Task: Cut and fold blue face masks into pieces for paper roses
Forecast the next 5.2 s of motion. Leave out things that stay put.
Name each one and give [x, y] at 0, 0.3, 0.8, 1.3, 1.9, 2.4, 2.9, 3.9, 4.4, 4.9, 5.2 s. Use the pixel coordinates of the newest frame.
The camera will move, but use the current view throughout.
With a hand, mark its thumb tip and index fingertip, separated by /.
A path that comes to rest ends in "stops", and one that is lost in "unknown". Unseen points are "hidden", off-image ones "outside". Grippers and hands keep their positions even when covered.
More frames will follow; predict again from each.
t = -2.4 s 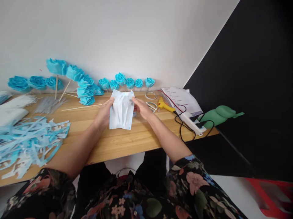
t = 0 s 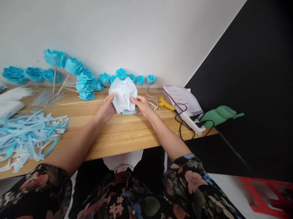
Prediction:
blue and white face mask: [123, 96] [125, 94] [123, 94] [122, 92] [122, 92] [122, 93] [123, 92] [124, 95] [126, 96] [124, 92] [123, 87]
left hand: [116, 93]/[120, 93] [122, 98]/[121, 99] [119, 96]/[118, 98] [123, 100]/[120, 101] [122, 99]/[120, 101] [122, 99]/[120, 101] [119, 97]/[118, 101] [118, 96]/[119, 106] [123, 99]/[122, 106] [121, 99]/[120, 103] [120, 97]/[118, 102]

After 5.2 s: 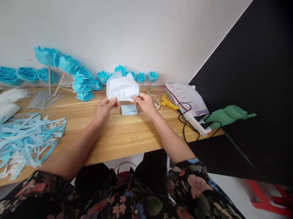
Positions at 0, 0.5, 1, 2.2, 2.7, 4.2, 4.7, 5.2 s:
blue and white face mask: [122, 87] [122, 88] [127, 96] [126, 98] [124, 103] [127, 118] [126, 99] [124, 100]
left hand: [118, 98]/[118, 103] [118, 98]/[117, 103] [126, 105]/[124, 107] [118, 97]/[121, 98] [115, 96]/[117, 100] [127, 104]/[125, 109] [112, 94]/[113, 95] [108, 93]/[107, 98]
right hand: [131, 96]/[132, 101] [131, 96]/[135, 102] [136, 92]/[135, 93] [138, 90]/[134, 96] [134, 94]/[133, 98] [129, 101]/[129, 99] [142, 87]/[144, 95] [140, 88]/[143, 97]

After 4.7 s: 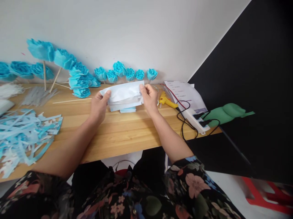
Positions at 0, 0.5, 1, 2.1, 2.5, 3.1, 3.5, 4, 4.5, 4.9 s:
blue and white face mask: [124, 96] [122, 97] [125, 92] [126, 88] [129, 85] [117, 100] [122, 105] [122, 105] [119, 102] [122, 95]
left hand: [110, 90]/[111, 92] [106, 90]/[105, 95] [111, 91]/[111, 89] [109, 93]/[105, 87] [105, 84]/[118, 91] [119, 98]/[118, 94] [121, 97]/[122, 98] [113, 92]/[115, 99] [110, 89]/[116, 92] [117, 95]/[117, 97]
right hand: [141, 83]/[143, 92] [139, 85]/[142, 94] [144, 83]/[146, 92] [146, 81]/[147, 92] [144, 83]/[144, 91] [139, 85]/[129, 85] [128, 93]/[129, 96] [132, 90]/[134, 95] [124, 99]/[126, 103] [129, 92]/[130, 97]

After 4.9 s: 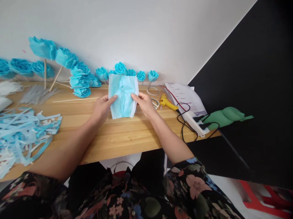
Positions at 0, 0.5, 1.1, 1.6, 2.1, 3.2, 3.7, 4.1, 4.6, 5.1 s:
blue and white face mask: [123, 96] [122, 98] [124, 87] [125, 85] [124, 84] [125, 86] [122, 93] [122, 91] [120, 94] [116, 92]
left hand: [119, 95]/[117, 97] [114, 93]/[113, 96] [120, 95]/[119, 101] [116, 94]/[115, 101] [116, 93]/[116, 99] [121, 97]/[119, 102] [123, 100]/[121, 103] stops
right hand: [130, 93]/[131, 98] [133, 91]/[133, 97] [130, 93]/[131, 97] [133, 90]/[134, 97] [127, 97]/[129, 100] [126, 100]/[129, 101] [128, 96]/[130, 99] [126, 100]/[126, 101] [128, 96]/[129, 96] [126, 101]/[124, 102]

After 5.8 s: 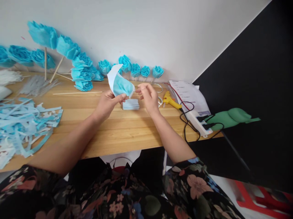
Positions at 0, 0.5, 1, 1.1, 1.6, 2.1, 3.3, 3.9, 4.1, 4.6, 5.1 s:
blue and white face mask: [120, 84] [130, 87] [131, 87] [131, 84] [131, 86] [130, 89] [133, 88] [131, 86] [130, 87] [129, 88] [124, 90]
right hand: [140, 84]/[137, 87] [130, 93]/[132, 95] [129, 95]/[131, 95] [130, 95]/[131, 94] [131, 97]/[132, 93] [131, 93]/[131, 93] [131, 94]/[132, 92] [130, 95]/[131, 94] [129, 95]/[131, 96] [130, 94]/[131, 97] [129, 96]/[129, 94]

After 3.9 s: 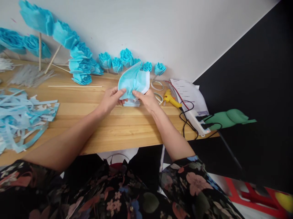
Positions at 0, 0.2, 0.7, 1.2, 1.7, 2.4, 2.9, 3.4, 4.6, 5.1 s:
blue and white face mask: [133, 82] [132, 83] [131, 84] [125, 85] [125, 85] [126, 86] [132, 78] [128, 91] [130, 88] [126, 90]
left hand: [128, 89]/[125, 96] [131, 94]/[126, 96] [127, 88]/[125, 95] [127, 91]/[124, 95] [126, 91]/[123, 94] [129, 90]/[124, 96] [130, 92]/[127, 95] [122, 82]/[123, 92] [114, 78]/[110, 84] [107, 75]/[104, 86]
right hand: [131, 91]/[133, 90] [130, 91]/[132, 92] [132, 90]/[132, 93] [130, 92]/[130, 90] [130, 92]/[130, 90] [135, 88]/[132, 89] [140, 83]/[137, 86] [139, 84]/[135, 79] [150, 77]/[146, 83] [147, 78]/[148, 90]

